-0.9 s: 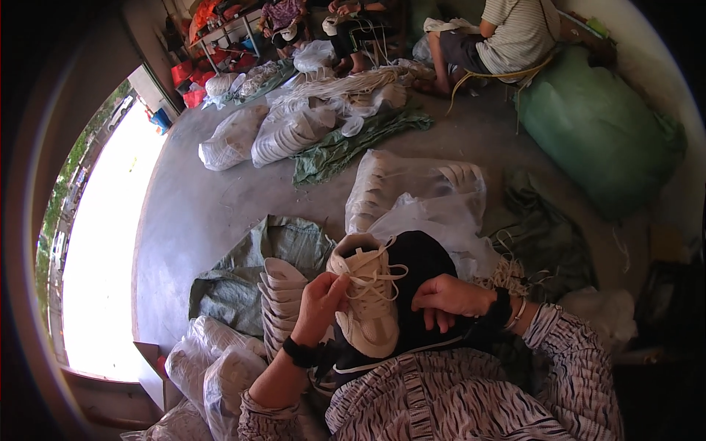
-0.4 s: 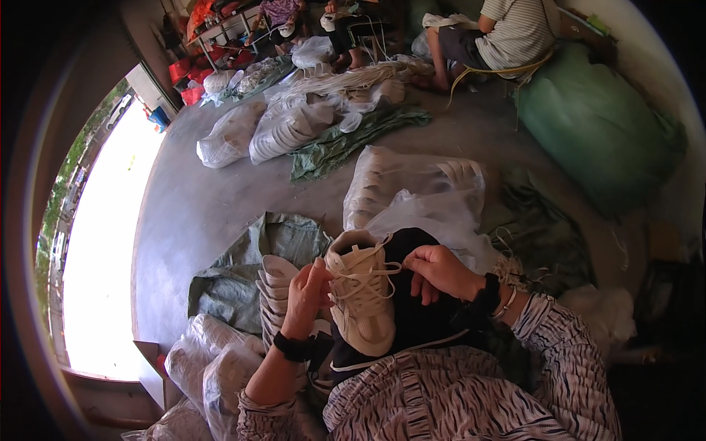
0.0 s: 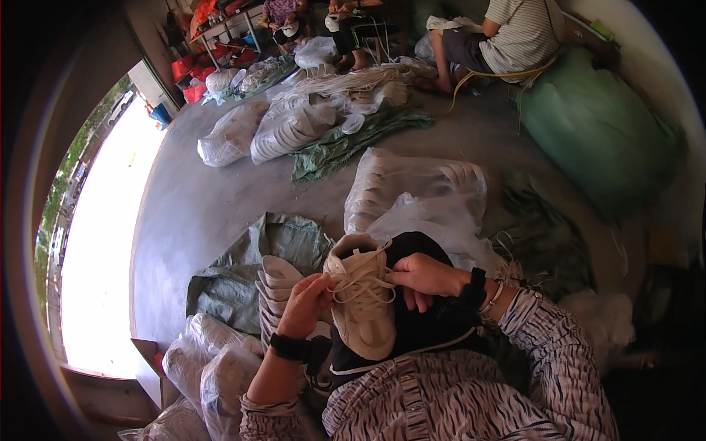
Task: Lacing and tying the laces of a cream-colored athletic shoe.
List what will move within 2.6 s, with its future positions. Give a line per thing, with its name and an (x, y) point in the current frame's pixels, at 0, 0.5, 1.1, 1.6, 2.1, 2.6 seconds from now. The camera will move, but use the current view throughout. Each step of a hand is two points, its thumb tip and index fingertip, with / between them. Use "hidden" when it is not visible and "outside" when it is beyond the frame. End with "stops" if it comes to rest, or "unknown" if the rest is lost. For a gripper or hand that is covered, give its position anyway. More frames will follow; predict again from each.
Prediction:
cream athletic shoe with laces: (362, 297) (340, 307) (289, 284) (372, 288) (362, 293) hidden
cream shoe upper without laces: hidden hidden hidden (344, 293) (316, 245) (347, 285)
left hand: (325, 277)/(334, 289) (285, 272)/(301, 286) (234, 268)/(244, 254) (347, 312)/(330, 282) (301, 267)/(314, 265) (331, 270)/(305, 235)
right hand: (387, 276)/(391, 290) (369, 289)/(368, 297) (357, 252)/(349, 239) (398, 276)/(397, 276) (386, 276)/(388, 276) (398, 260)/(395, 256)

